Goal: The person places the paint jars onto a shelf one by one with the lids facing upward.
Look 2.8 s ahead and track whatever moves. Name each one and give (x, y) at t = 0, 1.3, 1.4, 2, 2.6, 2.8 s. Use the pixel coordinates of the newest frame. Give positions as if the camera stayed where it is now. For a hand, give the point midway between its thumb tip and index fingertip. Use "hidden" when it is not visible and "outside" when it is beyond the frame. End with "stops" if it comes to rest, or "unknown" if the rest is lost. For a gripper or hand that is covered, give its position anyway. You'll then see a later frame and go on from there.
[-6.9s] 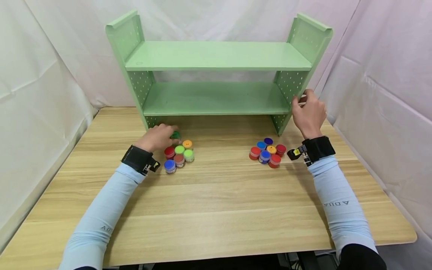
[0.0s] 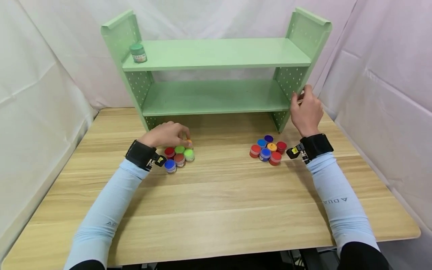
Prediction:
orange paint jar: (189, 143) (182, 136) (182, 136) (181, 136) (183, 129) (184, 128)
left hand: (189, 142) (185, 136) (185, 136) (182, 137) (184, 131) (185, 129)

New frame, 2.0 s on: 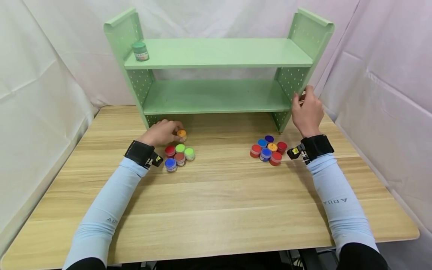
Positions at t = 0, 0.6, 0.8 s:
orange paint jar: (182, 135) (184, 128) (185, 127)

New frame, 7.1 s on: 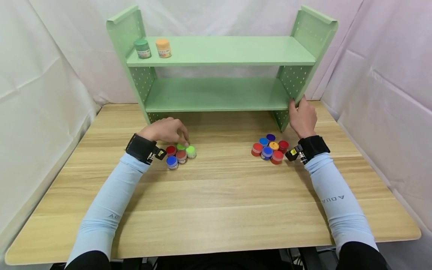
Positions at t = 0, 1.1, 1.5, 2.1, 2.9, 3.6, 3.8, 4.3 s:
lime green paint jar: (191, 151) (192, 152) (193, 144) (181, 136) (182, 135) (188, 132) (190, 130) (193, 118)
left hand: (187, 145) (193, 149) (195, 142) (181, 132) (184, 135) (188, 132) (190, 130) (193, 119)

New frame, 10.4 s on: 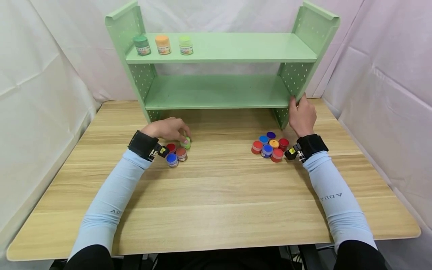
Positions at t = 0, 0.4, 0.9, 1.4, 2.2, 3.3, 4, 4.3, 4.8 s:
lime green paint jar: (186, 143) (188, 142) (189, 138) (188, 137) (187, 136) (188, 135) (194, 130) (197, 126) (198, 118)
left hand: (189, 142) (191, 140) (191, 134) (189, 137) (188, 138) (189, 136) (195, 130) (197, 127) (200, 120)

